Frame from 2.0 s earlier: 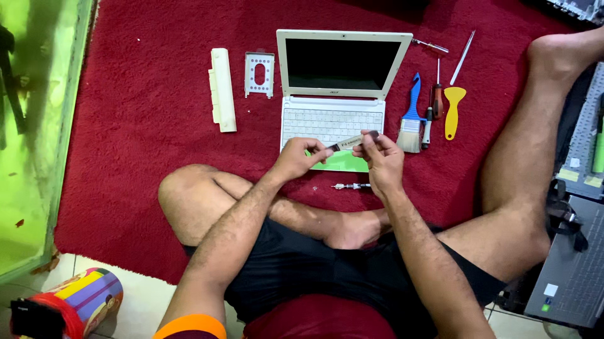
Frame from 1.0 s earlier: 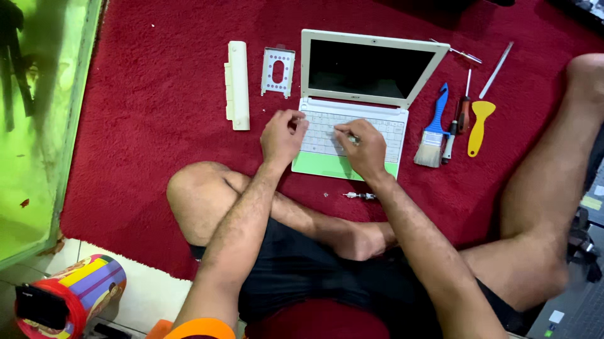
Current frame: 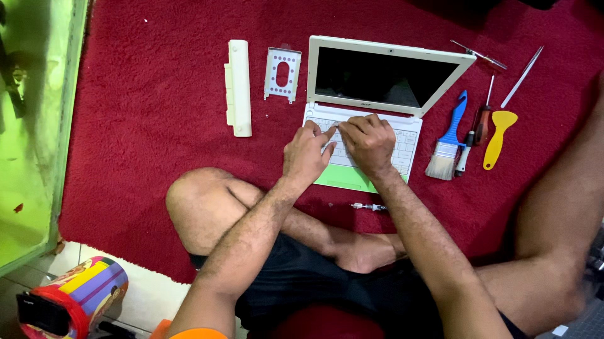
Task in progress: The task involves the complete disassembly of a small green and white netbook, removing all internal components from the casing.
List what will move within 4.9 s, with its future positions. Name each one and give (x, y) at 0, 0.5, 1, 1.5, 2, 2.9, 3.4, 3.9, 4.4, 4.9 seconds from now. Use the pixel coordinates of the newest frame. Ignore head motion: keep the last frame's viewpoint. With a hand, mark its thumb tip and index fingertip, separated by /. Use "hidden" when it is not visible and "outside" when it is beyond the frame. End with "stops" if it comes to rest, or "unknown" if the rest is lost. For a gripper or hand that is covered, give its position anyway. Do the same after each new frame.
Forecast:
left hand: (334, 145)/(335, 132) (334, 145)/(335, 133) (333, 147)/(328, 127) (339, 149)/(336, 131) (345, 160)/(349, 142) (346, 163)/(349, 144) (345, 164)/(349, 144) (344, 163)/(349, 142) (347, 173)/(344, 126) (346, 175)/(343, 121)
right hand: (338, 124)/(342, 128) (336, 122)/(338, 129) (343, 118)/(342, 115) (365, 119)/(367, 116) (369, 128)/(369, 131) (367, 126)/(367, 130) (368, 128)/(365, 132) (369, 122)/(369, 124) (371, 117)/(370, 122) (356, 118)/(357, 119)

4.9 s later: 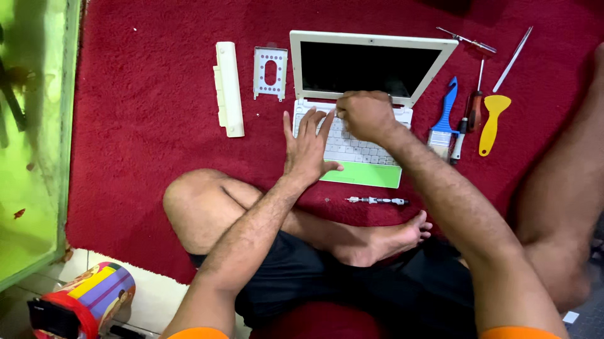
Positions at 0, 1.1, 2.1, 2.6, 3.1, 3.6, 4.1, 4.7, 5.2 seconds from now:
flat metal pry tool: hidden hidden (367, 192) (360, 185) (374, 168) (423, 150) (429, 120) stops
white netbook keyboard: (348, 141) (344, 146) (339, 164) (348, 127) (221, 55) (232, 48) (231, 55) stops
black and silver precision screwdriver: (377, 200) (377, 200) (377, 200) (377, 200) (377, 200) (377, 200) (372, 206) (400, 214) (427, 248)
left hand: (338, 169)/(331, 115) (288, 122)/(291, 114) (300, 172)/(309, 164) (305, 133)/(304, 125) (209, 96)/(202, 87) (214, 84)/(199, 79) (296, 152)/(291, 133) (292, 145)/(290, 131) (286, 127)/(290, 119)
right hand: (346, 113)/(347, 113) (312, 124)/(327, 118) (372, 189)/(362, 177) (353, 174)/(353, 170) (356, 169)/(365, 157) (425, 153)/(441, 132) (382, 211)/(381, 198) (411, 202)/(407, 195) (391, 159)/(405, 138)

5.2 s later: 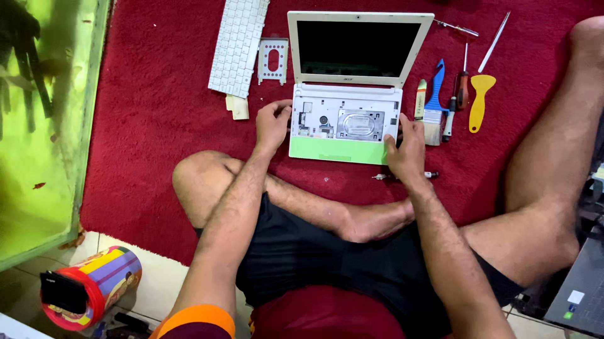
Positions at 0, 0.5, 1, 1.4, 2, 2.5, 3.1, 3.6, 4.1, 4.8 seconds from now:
green and white palmrest cover: (344, 124) (345, 124) (347, 126) (346, 127) (345, 129) (345, 127) (346, 127) (346, 126) (343, 125) (317, 78)
left hand: (288, 111)/(291, 104) (286, 109)/(288, 109) (288, 115)/(291, 111) (288, 117)/(291, 110) (295, 119)/(294, 109) (288, 129)/(293, 104) (289, 139)/(293, 99) (296, 123)/(290, 101) (294, 116)/(292, 102) (257, 91)/(259, 84)
right hand: (387, 138)/(398, 117) (381, 134)/(400, 117) (382, 132)/(402, 112) (379, 116)/(392, 88) (377, 116)/(388, 96) (378, 136)/(398, 111) (377, 136)/(400, 108) (388, 132)/(402, 111) (389, 127)/(403, 103) (397, 116)/(399, 107)

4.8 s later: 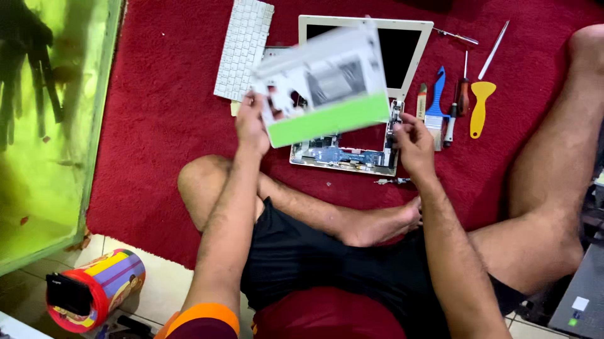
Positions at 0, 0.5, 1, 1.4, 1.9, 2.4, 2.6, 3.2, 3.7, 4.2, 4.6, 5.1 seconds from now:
green and white palmrest cover: (321, 85) (232, 32) (240, 45) stops
white Acer netbook: (354, 108) (354, 108) (354, 108) (354, 108) (354, 95) stops
blue-handled paintbrush: (435, 111) (435, 111) (435, 111) (435, 111) (435, 111) (439, 108) (436, 109) (463, 105) (394, 153) (324, 101) (330, 158) (428, 127)
left hand: (262, 97)/(264, 90) (205, 75)/(203, 73) (248, 93)/(237, 84) (299, 110)/(297, 107) (300, 114)/(297, 109) stops
right hand: (400, 122)/(401, 113) (375, 158)/(381, 138) (375, 168)/(379, 148) (376, 169)/(381, 148) (388, 163)/(399, 139) (431, 122)/(445, 103) (439, 123)/(445, 115) (442, 109)/(452, 97) (387, 152)/(385, 142) (318, 107)/(317, 96) (328, 162)/(325, 154) (418, 128)/(434, 114)

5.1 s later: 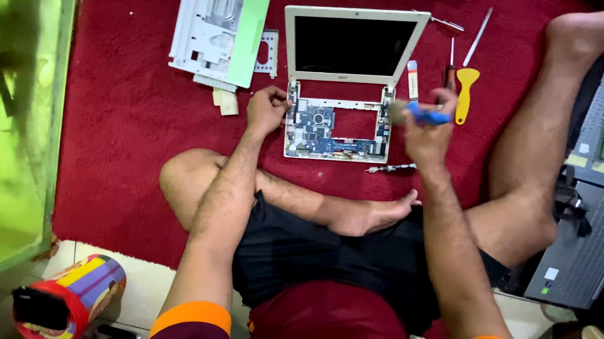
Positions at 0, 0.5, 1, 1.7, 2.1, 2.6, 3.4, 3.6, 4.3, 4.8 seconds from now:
blue-handled paintbrush: (417, 114) (431, 88) stops
black and silver precision screwdriver: (393, 168) (393, 168) (393, 168) (393, 168) (393, 168) (393, 168) (392, 156) (387, 154) (410, 149) (423, 162)
left hand: (287, 103)/(287, 99) (287, 102)/(286, 98) (287, 102)/(286, 98) (287, 104)/(286, 99) (288, 103)/(288, 98) (289, 102)/(288, 96) (289, 107)/(286, 95) (283, 122)/(280, 112) (288, 130)/(286, 121) (288, 131)/(287, 121)
right hand: (407, 115)/(423, 100) (430, 108)/(452, 82) (383, 116)/(383, 108) (379, 112)/(383, 115) (394, 102)/(394, 105) (407, 109)/(414, 97) (384, 159)/(386, 148) (376, 159)/(384, 147) (405, 156)/(405, 146) (401, 155)/(406, 156)

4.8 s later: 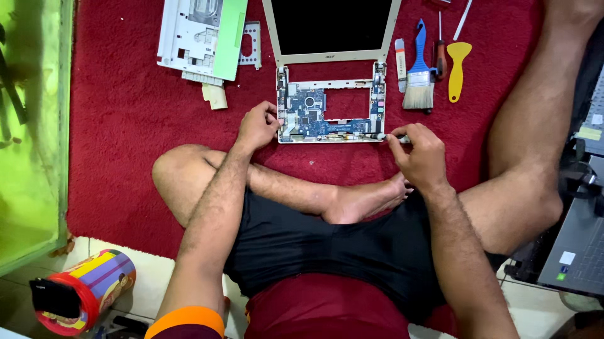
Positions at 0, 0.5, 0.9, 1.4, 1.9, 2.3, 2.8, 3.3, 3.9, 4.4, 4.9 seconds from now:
black and silver precision screwdriver: (400, 139) (379, 130) (379, 132) (371, 134) (375, 133) (375, 134) (374, 135) (395, 133) (369, 115) (369, 115) (362, 118)
left hand: (279, 123)/(278, 114) (279, 124)/(278, 115) (279, 124)/(278, 116) (246, 92)/(246, 89) (351, 135)/(357, 130) (351, 137)/(355, 132) (351, 137)/(355, 133) (354, 136)/(356, 132) (284, 87)/(291, 97) (249, 101)/(247, 97) (278, 132)/(278, 126)
right hand: (386, 137)/(391, 138) (377, 141)/(374, 143) (375, 144)/(377, 145) (369, 143)/(367, 146) (377, 146)/(378, 136) (379, 141)/(377, 139) (378, 145)/(377, 139) (384, 140)/(385, 133) (381, 118)/(381, 117) (380, 117)/(381, 116) (368, 122)/(371, 115)

